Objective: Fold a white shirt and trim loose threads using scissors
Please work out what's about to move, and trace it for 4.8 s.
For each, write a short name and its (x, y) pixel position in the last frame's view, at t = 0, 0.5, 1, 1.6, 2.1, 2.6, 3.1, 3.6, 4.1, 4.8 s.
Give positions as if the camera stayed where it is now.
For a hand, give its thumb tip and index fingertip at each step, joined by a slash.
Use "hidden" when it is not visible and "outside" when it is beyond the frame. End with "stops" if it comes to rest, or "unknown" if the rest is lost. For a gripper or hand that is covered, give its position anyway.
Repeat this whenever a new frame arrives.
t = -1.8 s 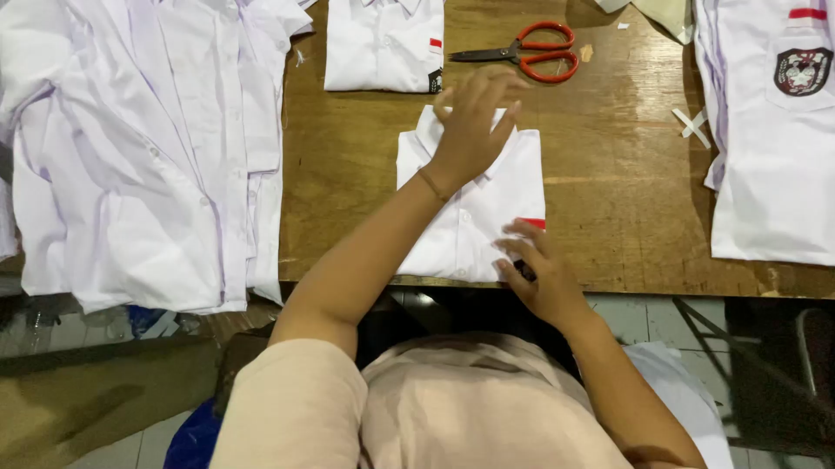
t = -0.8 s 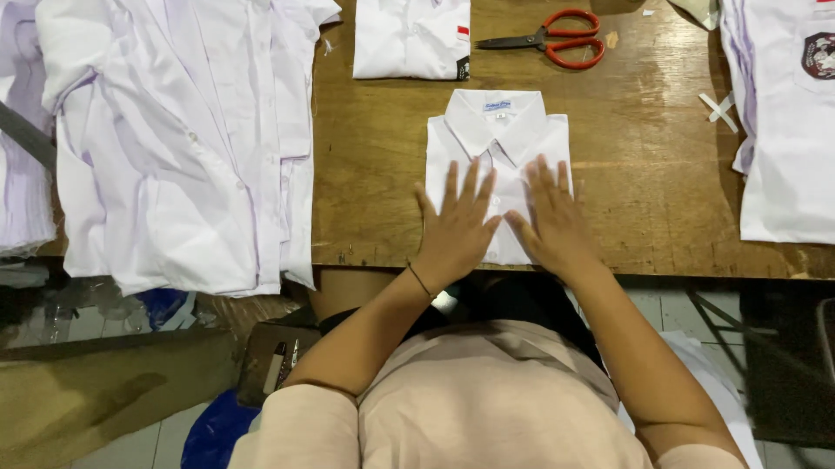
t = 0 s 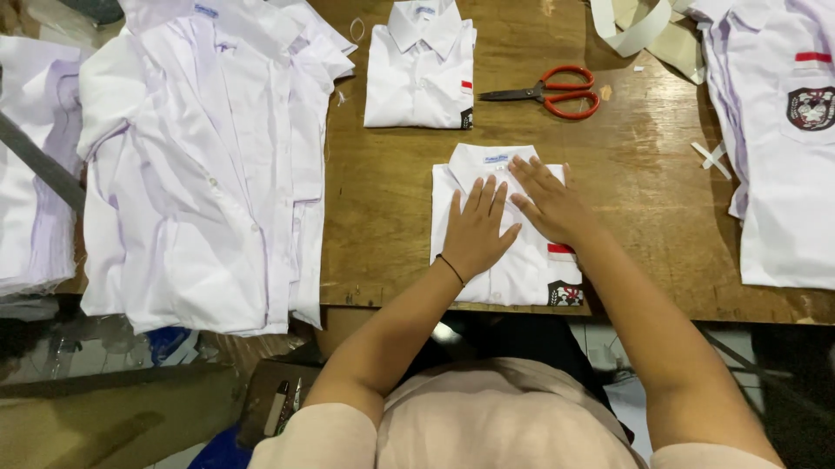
left hand: (520, 226)/(505, 185) (462, 136)/(459, 147) (462, 137)/(459, 151) (468, 138)/(458, 153) (492, 203)/(481, 171) (492, 211)/(480, 175) (495, 246)/(485, 212) (496, 249)/(486, 212) (499, 275)/(488, 237) (501, 293)/(490, 242)
right hand: (512, 196)/(510, 167) (540, 140)/(543, 150) (535, 143)/(536, 156) (534, 141)/(538, 160) (500, 193)/(524, 165) (497, 199)/(519, 168) (495, 244)/(512, 205) (499, 239)/(512, 207) (499, 269)/(508, 230) (496, 281)/(508, 236)

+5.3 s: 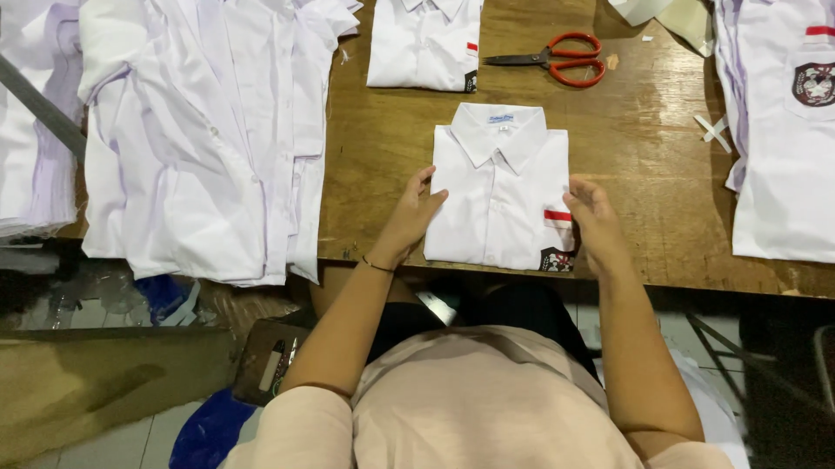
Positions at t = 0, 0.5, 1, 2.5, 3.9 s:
folded white shirt: (500, 190) (501, 190) (474, 131) (426, 20) (423, 21)
left hand: (447, 196)/(436, 170) (439, 167)/(437, 157) (410, 107)/(414, 90) (373, 11)/outside outside
right hand: (566, 197)/(573, 182) (576, 171)/(569, 174) (540, 110)/(540, 94) (477, 4)/outside outside

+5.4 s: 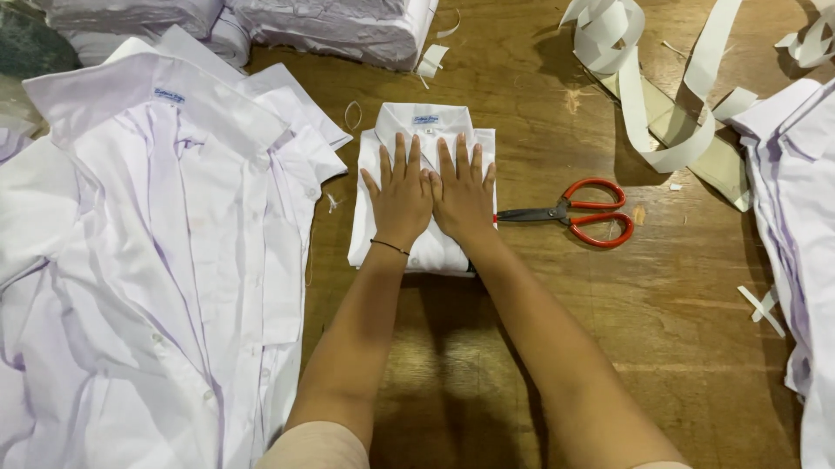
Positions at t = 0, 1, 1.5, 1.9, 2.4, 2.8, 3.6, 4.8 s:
unbuttoned white shirt: (150, 287) (150, 287) (150, 287) (189, 303) (214, 255) (190, 264) (226, 330) outside
left hand: (423, 174)/(416, 139) (428, 300)/(426, 256) outside/(387, 427) (201, 456)/(192, 429) (105, 341)/(72, 327) (170, 451)/(179, 427) outside unknown
right hand: (431, 175)/(441, 142) (429, 314)/(435, 262) (390, 449)/(380, 429) (258, 433)/(253, 418) (144, 338)/(155, 336) (92, 316)/(156, 279) (350, 436)/(361, 445) outside

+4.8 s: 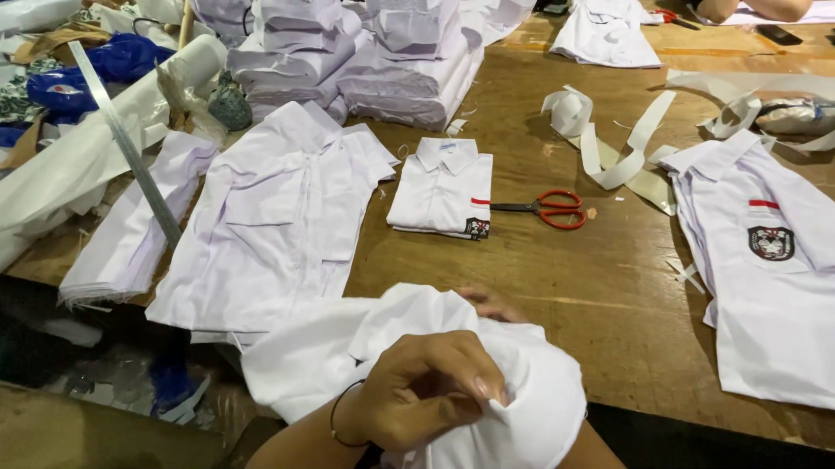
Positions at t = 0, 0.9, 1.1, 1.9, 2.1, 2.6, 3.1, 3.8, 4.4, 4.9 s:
unbuttoned white shirt: (417, 358) (525, 376) (541, 353) (490, 360) (494, 359) (494, 371) (484, 345) (474, 312) (487, 339) (468, 326)
left hand: (480, 404)/(479, 389) (427, 328)/(452, 298) (411, 254)/(397, 268) (374, 262)/(366, 253) (428, 252)/(426, 229) (535, 292)/(534, 276) (469, 228)/(465, 221) (411, 159)/(396, 169) (402, 223)/(390, 224) (540, 379)/(552, 366)
right hand: (577, 275)/(581, 270) (665, 327)/(665, 312) (686, 307)/(694, 311) (556, 298)/(560, 278) (565, 280)/(568, 255) (564, 291)/(559, 260) (580, 326)/(578, 261) (619, 305)/(605, 299) (663, 303)/(659, 306) (540, 310)/(539, 308)

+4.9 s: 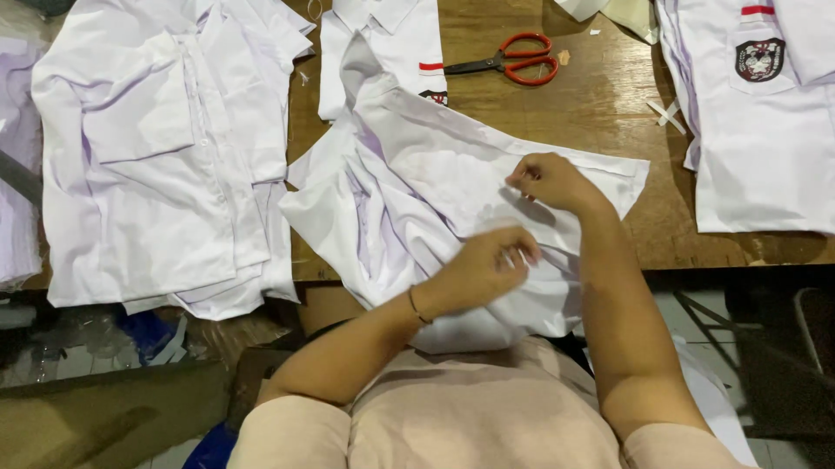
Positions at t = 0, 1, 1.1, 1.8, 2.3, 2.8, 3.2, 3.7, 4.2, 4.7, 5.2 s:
unbuttoned white shirt: (437, 215) (439, 220) (438, 218) (434, 220) (455, 225) (472, 217) (469, 212) (466, 214) (445, 229) (448, 237) (463, 239)
left hand: (527, 268)/(540, 252) (564, 327)/(585, 335) (569, 326)/(580, 338) (513, 224)/(516, 213) (475, 196)/(474, 170) (386, 100)/(378, 32) (385, 109)/(381, 72) (322, 96)/(333, 108) (307, 181)/(338, 169) (336, 98)/(349, 91) (377, 146)/(368, 152)
right hand: (515, 186)/(513, 183) (502, 200)/(504, 203) (498, 196)/(504, 199) (508, 175)/(506, 164) (535, 156)/(535, 142) (558, 159)/(557, 143) (580, 166)/(583, 163) (668, 126)/(678, 125) (635, 226)/(623, 218) (615, 266)/(615, 257) (624, 245)/(634, 241)

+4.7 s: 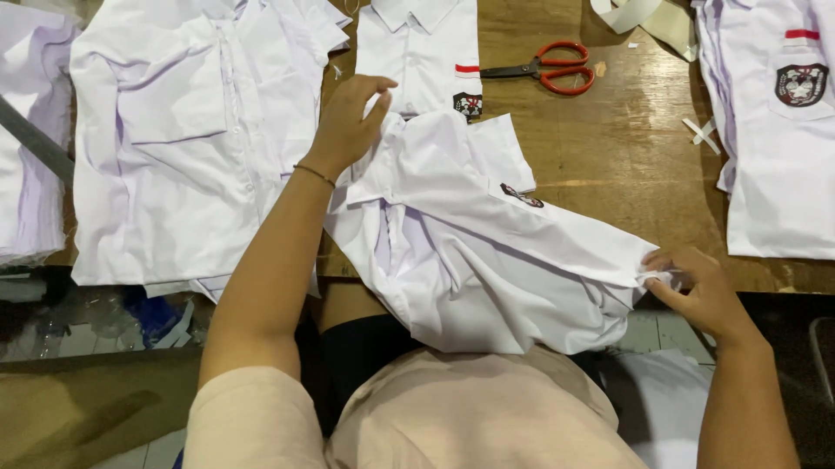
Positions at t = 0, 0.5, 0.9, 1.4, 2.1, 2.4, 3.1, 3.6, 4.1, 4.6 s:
unbuttoned white shirt: (483, 241) (491, 244) (509, 214) (487, 217) (477, 209) (476, 211) (486, 216) (484, 216) stops
left hand: (385, 94)/(396, 88) (417, 145)/(405, 150) (381, 86)/(353, 108) (448, 134)/(453, 130) (589, 422)/(624, 416) (532, 248)/(537, 256) (434, 218)/(429, 203) (454, 200)/(444, 190) (447, 200)/(431, 189) (451, 221)/(445, 215)
right hand: (648, 281)/(648, 272) (655, 261)/(665, 257) (741, 184)/(752, 186) (664, 175)/(672, 162) (542, 208)/(540, 206) (556, 153)/(555, 151) (450, 202)/(461, 196) (467, 208)/(466, 192) (463, 199)/(463, 193) (479, 183)/(481, 183)

